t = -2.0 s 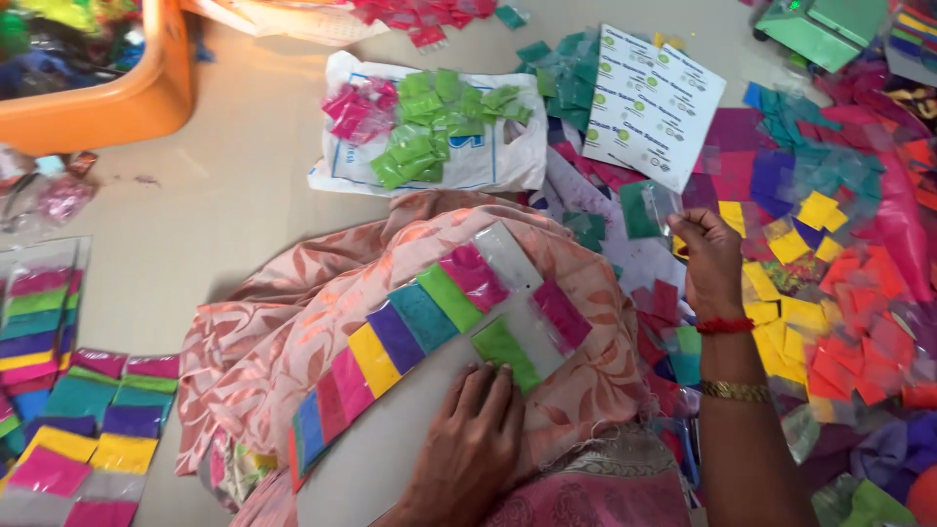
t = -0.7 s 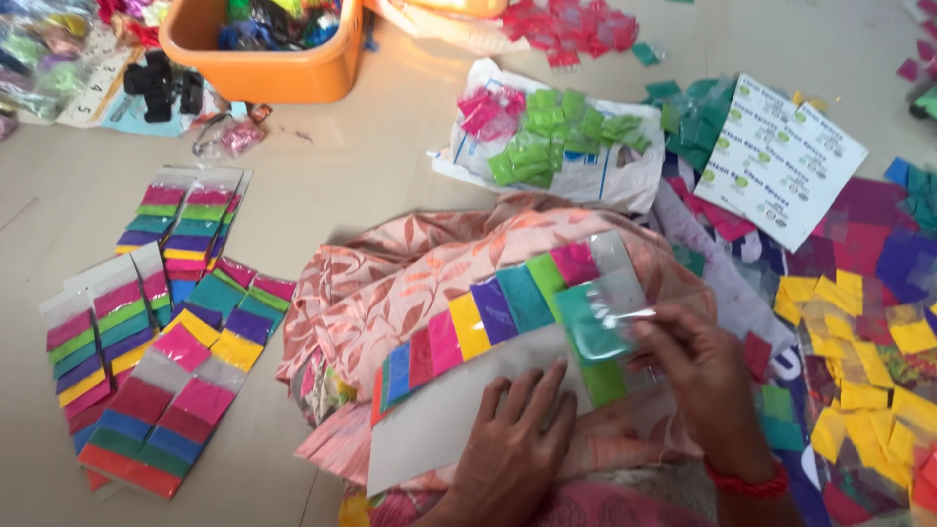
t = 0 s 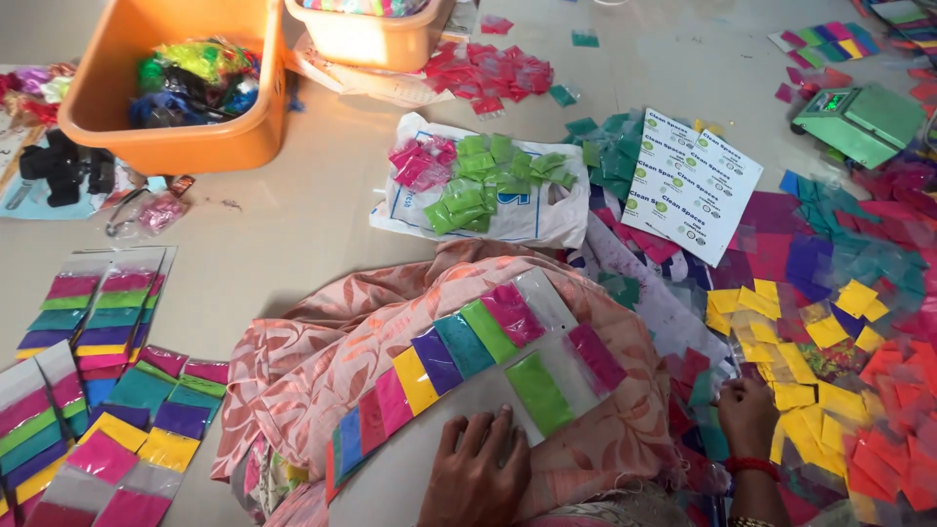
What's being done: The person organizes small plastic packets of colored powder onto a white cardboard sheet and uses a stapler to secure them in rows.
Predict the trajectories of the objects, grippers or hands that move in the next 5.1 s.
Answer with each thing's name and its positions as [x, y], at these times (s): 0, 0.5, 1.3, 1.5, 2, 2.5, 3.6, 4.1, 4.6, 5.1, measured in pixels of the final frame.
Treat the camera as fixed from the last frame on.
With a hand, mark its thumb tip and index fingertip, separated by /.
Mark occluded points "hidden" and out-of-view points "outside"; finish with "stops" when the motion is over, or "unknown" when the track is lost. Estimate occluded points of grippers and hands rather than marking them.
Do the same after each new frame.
white cardboard sheet with rows of colored packets: [454, 410] [484, 408] [471, 403] [478, 400] [489, 389] [483, 399] [483, 404] [477, 422] [469, 418] [472, 411]
teal powder packet: hidden [741, 464] [741, 464] [741, 464] [730, 436] [732, 443] [719, 403] [667, 359] [523, 358] [535, 361]
left hand: [521, 456]/[513, 432] [523, 467]/[522, 449] [532, 457]/[529, 434] [532, 458]/[529, 431] [531, 446]/[529, 426] [529, 449]/[526, 428] [528, 457]/[527, 432] [528, 477]/[529, 437] [531, 475]/[530, 434] [470, 308]/[461, 313]
right hand: [724, 382]/[728, 382] [642, 340]/[635, 328] [662, 382]/[668, 376] [650, 405]/[659, 382] [715, 441]/[727, 427] [728, 450]/[757, 441] [732, 411]/[741, 413] [687, 382]/[709, 340] [540, 382]/[541, 350] [549, 386]/[557, 356]

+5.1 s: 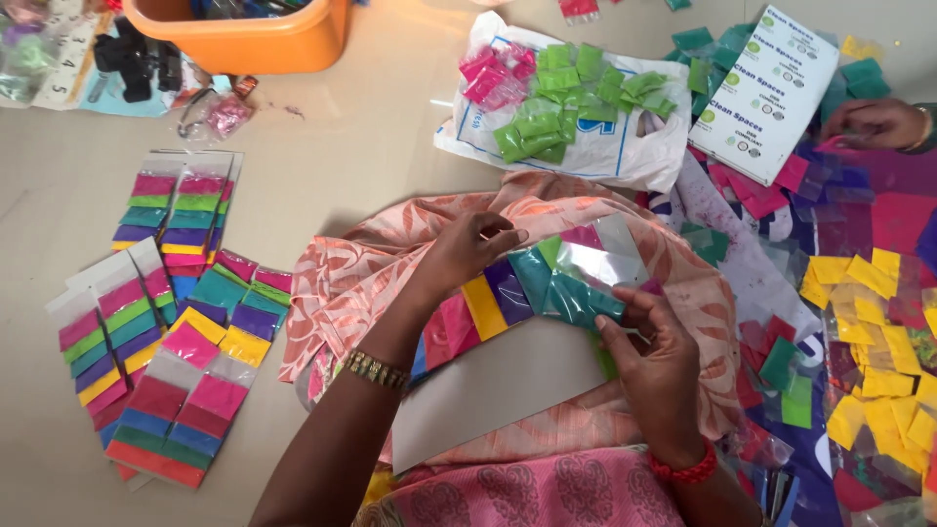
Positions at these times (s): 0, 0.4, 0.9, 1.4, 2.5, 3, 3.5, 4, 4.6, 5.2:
white cardboard sheet with rows of colored packets: [515, 340] [518, 332] [515, 343] [472, 336] [403, 379] [396, 395] [405, 385] [487, 349] [523, 343] [522, 344]
teal powder packet: [587, 293] [582, 296] [580, 314] [544, 308] [466, 362] [458, 376] [470, 366] [600, 320] [559, 372] [552, 369]
left hand: [522, 235]/[512, 240] [536, 259]/[516, 262] [538, 257]/[521, 252] [469, 253]/[476, 247] [378, 316]/[395, 299] [382, 339]/[403, 321] [388, 325]/[408, 310] [494, 269]/[502, 268] [541, 271]/[547, 235] [556, 428]/[556, 394]
right hand: [600, 321]/[612, 292] [596, 326]/[606, 296] [596, 336]/[606, 304] [570, 331]/[573, 298] [515, 375]/[522, 341] [508, 383]/[520, 355] [522, 374]/[535, 349] [636, 345]/[656, 330] [591, 407]/[589, 392] [615, 392]/[623, 363]

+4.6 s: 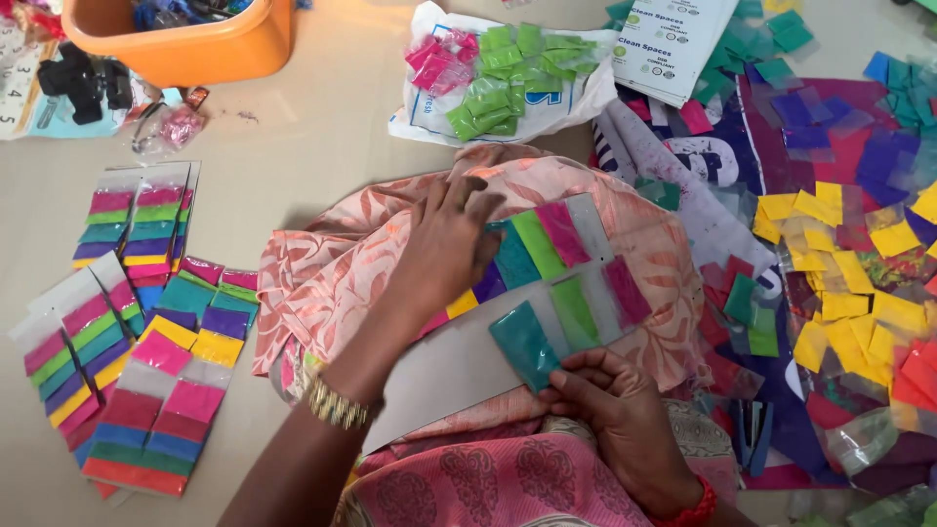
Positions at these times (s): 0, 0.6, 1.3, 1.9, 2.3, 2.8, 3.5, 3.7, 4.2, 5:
teal powder packet: [529, 344] [517, 339] [519, 336] [554, 326] [553, 325] [554, 326] [556, 328] [556, 327] [553, 325] [549, 322]
lime green powder packet: [575, 312] [572, 315] [597, 303] [593, 318] [585, 319] stops
magenta powder packet: [625, 291] [625, 291] [625, 291] [625, 291] [629, 291] [636, 296] [598, 308] [595, 306] stops
left hand: [501, 246]/[503, 209] [529, 399]/[527, 365] [524, 402]/[525, 367] [569, 389]/[563, 355] [563, 385]/[557, 354] [563, 383]/[557, 355] [565, 383]/[559, 353] [565, 384]/[559, 353] [557, 388]/[556, 367] [571, 396]/[553, 367]
right hand: [564, 376]/[563, 362] [587, 359]/[592, 329] [595, 352]/[589, 314] [596, 347]/[601, 311] [640, 313]/[642, 292] [642, 300]/[637, 287] [607, 325]/[603, 299] [601, 332]/[599, 304] [595, 336]/[594, 308] [593, 333]/[594, 305]

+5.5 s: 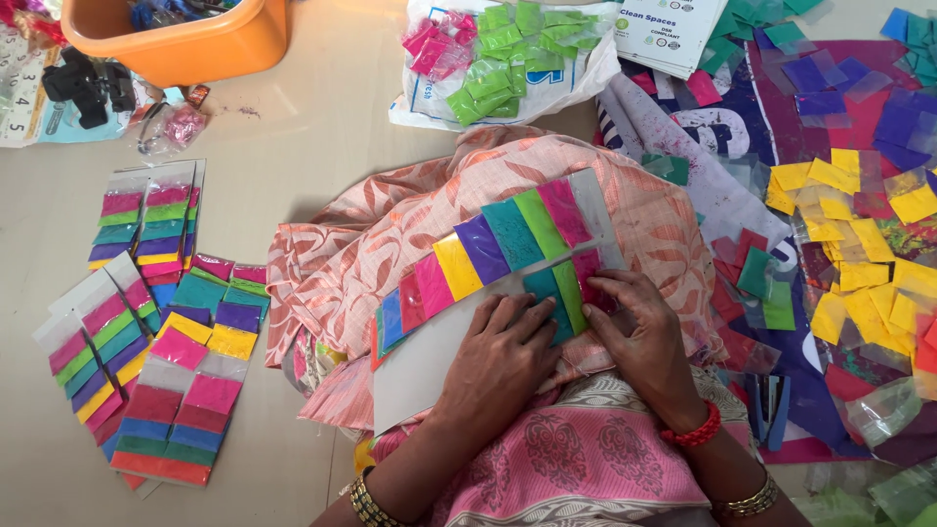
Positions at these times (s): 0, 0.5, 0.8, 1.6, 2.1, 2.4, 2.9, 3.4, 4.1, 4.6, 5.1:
white cardboard sheet with rows of colored packets: [495, 296] [497, 295] [504, 294] [519, 281] [508, 286] [509, 289] [505, 291] [507, 283] [504, 287] [506, 284] [502, 277]
teal powder packet: [548, 302] [547, 300] [548, 299] [555, 294] [555, 283] [555, 281] [559, 280] [558, 271] [565, 277] [572, 270] [569, 266]
lime green powder packet: [571, 296] [571, 296] [571, 296] [571, 296] [571, 296] [585, 280] [621, 251] [647, 238] stops
magenta powder packet: [591, 278] [598, 282] [598, 282] [616, 266] [610, 256] [606, 256] [640, 243] [679, 228] stops
blue stapler: [769, 410] [769, 410] [769, 410] [769, 410] [769, 410] [769, 410] [769, 410] [763, 398] [838, 374] [674, 352] [652, 342]
left hand: [555, 358]/[550, 331] [554, 360]/[549, 339] [558, 362]/[551, 342] [562, 353]/[563, 317] [566, 342]/[560, 299] [568, 343]/[564, 300] [568, 349]/[560, 301] [573, 356]/[558, 293] [566, 338]/[564, 294] [573, 335]/[572, 285] [571, 326]/[568, 280]
right hand: [590, 310]/[592, 280] [635, 278]/[635, 255] [631, 275]/[621, 254] [615, 283]/[623, 238] [651, 267]/[660, 239] [586, 306]/[604, 256] [638, 280]/[623, 250] [774, 368]/[790, 367] [859, 371]/[829, 351] [675, 325]/[643, 328] [661, 307]/[628, 319]

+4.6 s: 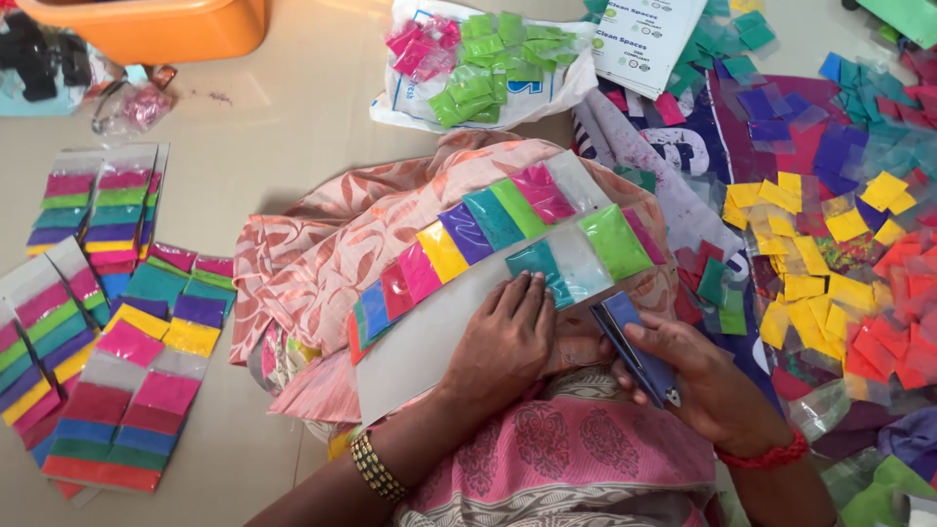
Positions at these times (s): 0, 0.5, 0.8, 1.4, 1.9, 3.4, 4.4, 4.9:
teal powder packet: [543, 272] [539, 269] [536, 268] [541, 267] [542, 267] [549, 270] [535, 280] [529, 293]
blue stapler: [637, 348] [618, 338] [624, 336] [601, 295] [603, 299] [744, 384] [723, 436] [723, 436]
left hand: [543, 335]/[543, 286] [541, 326]/[540, 281] [539, 326]/[538, 279] [543, 328]/[543, 279] [544, 328]/[545, 284] [552, 361]/[557, 303] [544, 339]/[549, 317] [541, 332]/[536, 334]
right hand: [637, 325]/[607, 330] [625, 308]/[594, 320] [629, 305]/[601, 324] [593, 268]/[580, 296] [597, 273]/[590, 300] [721, 394]/[753, 388] [676, 320]/[667, 321] [737, 222]/[745, 203]

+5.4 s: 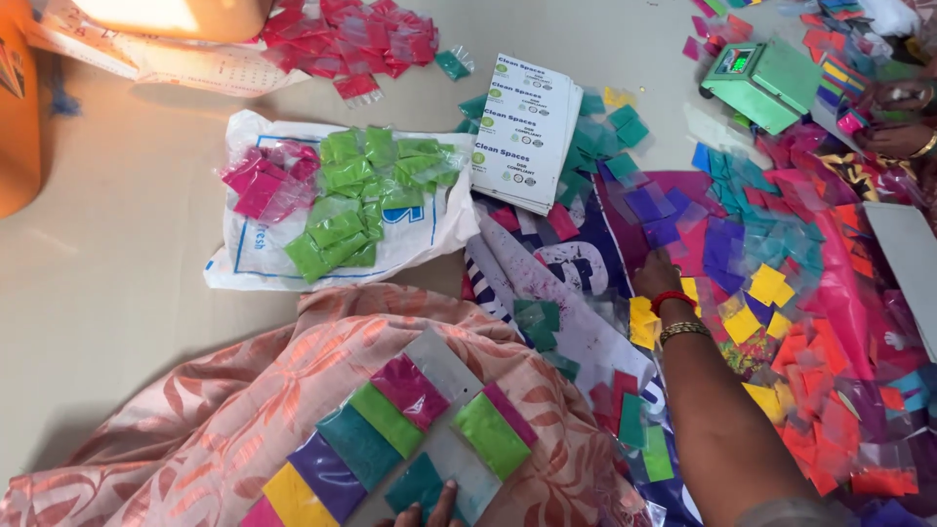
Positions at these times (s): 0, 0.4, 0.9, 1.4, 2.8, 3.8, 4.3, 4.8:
white cardboard sheet with rows of colored packets: [388, 465] [346, 503] outside outside outside outside stops
teal powder packet: [422, 487] [416, 475] outside outside outside outside stops
dark purple powder packet: [660, 234] [649, 319] [509, 460] outside outside outside stops
left hand: [457, 497]/[447, 508] outside/[443, 509] outside outside outside outside stops
right hand: [636, 269]/[650, 256] [666, 323]/[668, 308] [557, 508]/[548, 491] outside outside outside outside outside

